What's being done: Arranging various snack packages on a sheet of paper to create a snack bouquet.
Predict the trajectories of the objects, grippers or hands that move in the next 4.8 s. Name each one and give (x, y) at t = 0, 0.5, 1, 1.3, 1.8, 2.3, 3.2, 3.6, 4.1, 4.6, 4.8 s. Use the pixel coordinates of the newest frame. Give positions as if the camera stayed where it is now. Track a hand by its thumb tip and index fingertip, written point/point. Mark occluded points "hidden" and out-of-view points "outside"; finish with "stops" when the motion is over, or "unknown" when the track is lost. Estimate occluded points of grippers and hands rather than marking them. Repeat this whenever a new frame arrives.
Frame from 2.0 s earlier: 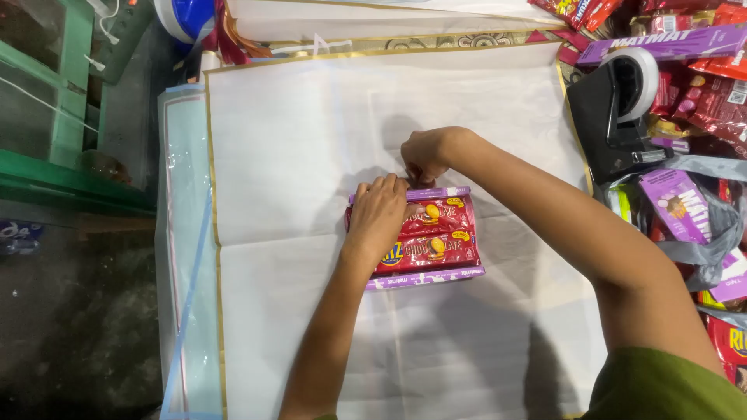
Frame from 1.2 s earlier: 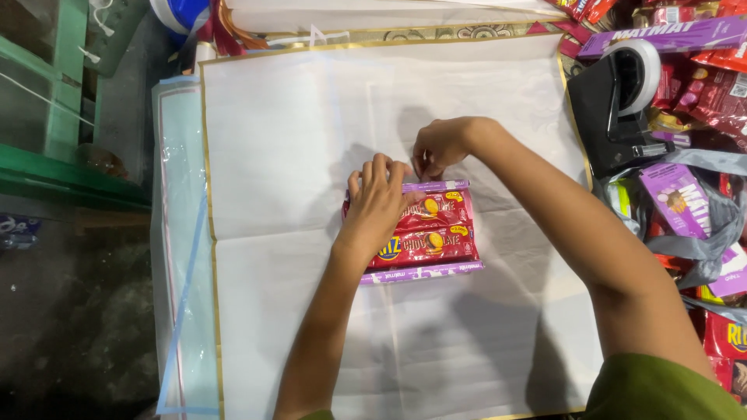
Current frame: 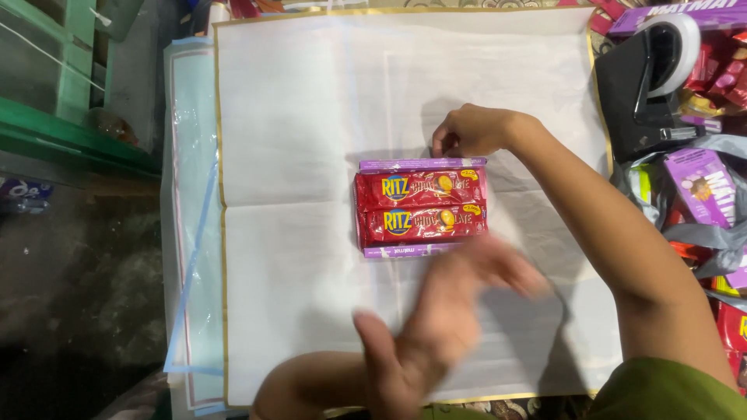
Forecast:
left hand: (371, 295)/(449, 222) (350, 259)/(352, 220) (367, 267)/(349, 222) (355, 267)/(335, 215) (366, 264)/(357, 212) (371, 261)/(362, 212) (374, 272)/(384, 228) (373, 265)/(376, 223) (378, 270)/(373, 227) (391, 271)/(395, 239) (389, 269)/(395, 238)
right hand: (443, 161)/(438, 160) (462, 148)/(454, 159) (501, 235)/(506, 192) (493, 240)/(492, 197) (490, 238)/(488, 214) (478, 243)/(479, 221) (478, 243)/(471, 204) (477, 243)/(479, 199) (471, 250)/(477, 204) (464, 254)/(454, 220) (463, 254)/(454, 221)

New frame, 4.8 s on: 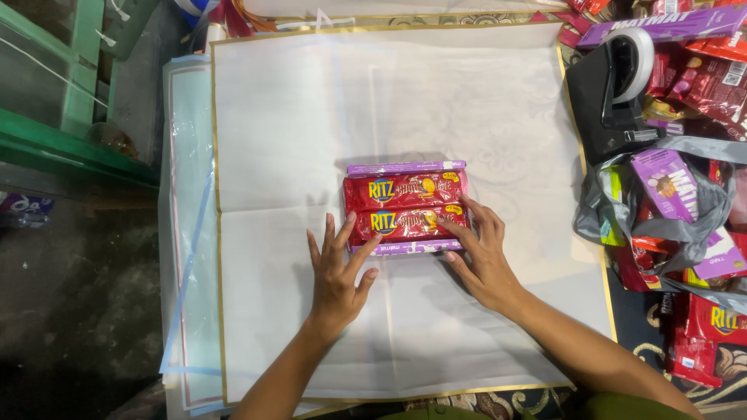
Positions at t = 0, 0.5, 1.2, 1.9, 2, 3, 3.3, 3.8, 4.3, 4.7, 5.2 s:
left hand: (376, 267)/(381, 238) (378, 268)/(384, 241) (385, 273)/(390, 244) (381, 264)/(388, 243) (376, 259)/(389, 243) (379, 259)/(382, 236) (378, 258)/(376, 235) (381, 259)/(368, 228) (381, 258)/(356, 219) (382, 258)/(352, 216) (376, 254)/(359, 220)
right hand: (447, 252)/(438, 221) (448, 251)/(438, 222) (447, 251)/(437, 222) (447, 252)/(437, 222) (447, 252)/(437, 222) (447, 252)/(437, 222) (447, 252)/(438, 221) (447, 252)/(440, 220) (451, 248)/(457, 204) (453, 246)/(458, 202) (453, 246)/(453, 207)

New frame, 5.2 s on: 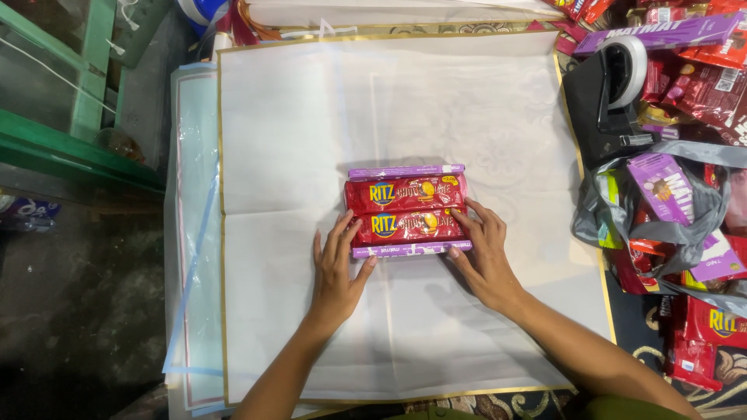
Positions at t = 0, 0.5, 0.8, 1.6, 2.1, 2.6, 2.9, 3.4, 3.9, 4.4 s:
purple Matmat snack box: (679, 213) (679, 213) (679, 213) (679, 213) (679, 213) (679, 213) (679, 213) (679, 213) (745, 198) (716, 197)
grey fabric bag with handles: (648, 215) (648, 215) (648, 215) (648, 215) (648, 215) (648, 215) (648, 215) (648, 215) (674, 214) (659, 216)
left hand: (376, 256)/(360, 223) (374, 255)/(358, 221) (376, 263)/(372, 232) (304, 249)/(295, 215) (270, 245)/(271, 219) (604, 341)/(654, 318) unknown
right hand: (452, 248)/(452, 210) (451, 248)/(452, 209) (451, 251)/(442, 220) (478, 238)/(474, 201) (549, 202)/(534, 183) (609, 209)/(599, 196) (642, 206)/(628, 194) (688, 205)/(727, 191) outside (644, 200)/(676, 191)

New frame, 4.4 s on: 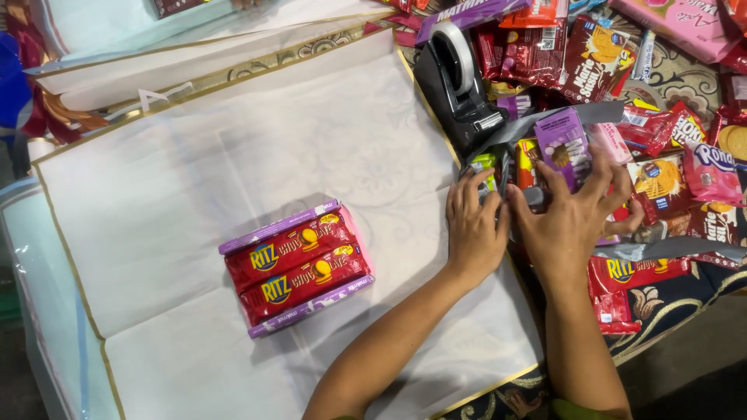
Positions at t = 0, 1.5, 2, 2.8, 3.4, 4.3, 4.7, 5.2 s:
purple Matmat snack box: (572, 163) (573, 176) (564, 182) (569, 188) (577, 187) (570, 201) (582, 181) (498, 190)
orange and yellow Snaps packet: (528, 167) (528, 167) (528, 167) (532, 207) (490, 168) (503, 188) (505, 189) (516, 200)
grey fabric bag with handles: (537, 190) (542, 188) (536, 188) (534, 178) (540, 190) (540, 190) (544, 181) (570, 168)
left hand: (505, 207)/(501, 204) (512, 208)/(506, 183) (511, 218)/(514, 218) (527, 215)/(512, 197) (481, 190)/(462, 185) (483, 192)/(466, 156) (489, 197)/(496, 176) (510, 210)/(484, 173)
right hand: (511, 186)/(535, 168) (585, 183)/(586, 182) (553, 182)/(550, 208) (548, 195)/(584, 158) (548, 172)/(551, 159) (579, 185)/(578, 175) (544, 180)/(606, 156) (523, 206)/(503, 167)

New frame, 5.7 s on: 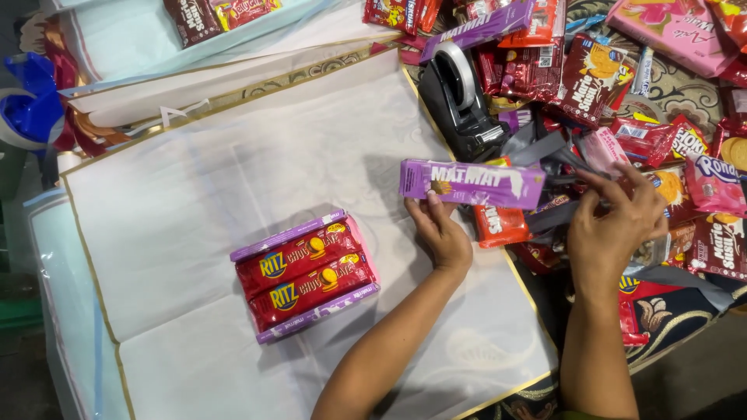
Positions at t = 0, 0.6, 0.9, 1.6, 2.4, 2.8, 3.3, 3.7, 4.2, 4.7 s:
purple Matmat snack box: (472, 183) (478, 184) (453, 183) (509, 220) (508, 242) (505, 243) (492, 231) (463, 193) (464, 201) (459, 223)
left hand: (431, 197)/(411, 184) (447, 204)/(422, 168) (457, 199)/(426, 162) (525, 256)/(502, 181) (491, 218)/(522, 189) (492, 215)/(503, 174) (473, 202)/(468, 163) (423, 195)/(392, 182) (402, 183)/(400, 179) (420, 176)/(426, 162)
right hand: (592, 193)/(585, 176) (506, 220)/(509, 225) (479, 247)/(479, 231) (530, 216)/(544, 165) (513, 207)/(529, 176) (513, 208)/(542, 172) (501, 217)/(520, 166) (494, 238)/(512, 181) (481, 246)/(494, 194) (468, 246)/(463, 226)

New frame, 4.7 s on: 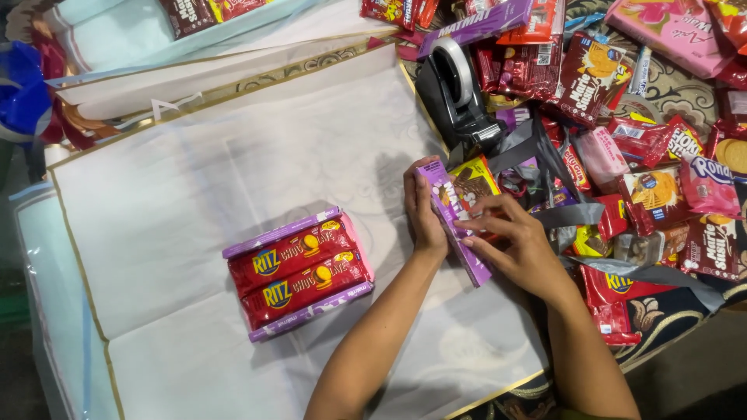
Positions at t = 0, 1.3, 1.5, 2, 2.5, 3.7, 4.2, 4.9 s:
purple Matmat snack box: (455, 222) (458, 214) (453, 211) (455, 212) (455, 213) (484, 238) (475, 240) (481, 238)
left hand: (417, 174)/(423, 159) (429, 177)/(429, 144) (441, 175)/(420, 143) (421, 176)/(414, 146) (415, 178)/(426, 149) (480, 209)/(478, 181) (468, 201)/(468, 180) (468, 188)/(495, 160)
right hand: (464, 246)/(459, 225) (458, 229)/(461, 229) (460, 225)/(463, 228) (536, 194)/(533, 195) (516, 203)/(501, 201) (494, 203)/(505, 199) (513, 198)/(510, 199) (512, 192)/(510, 193)

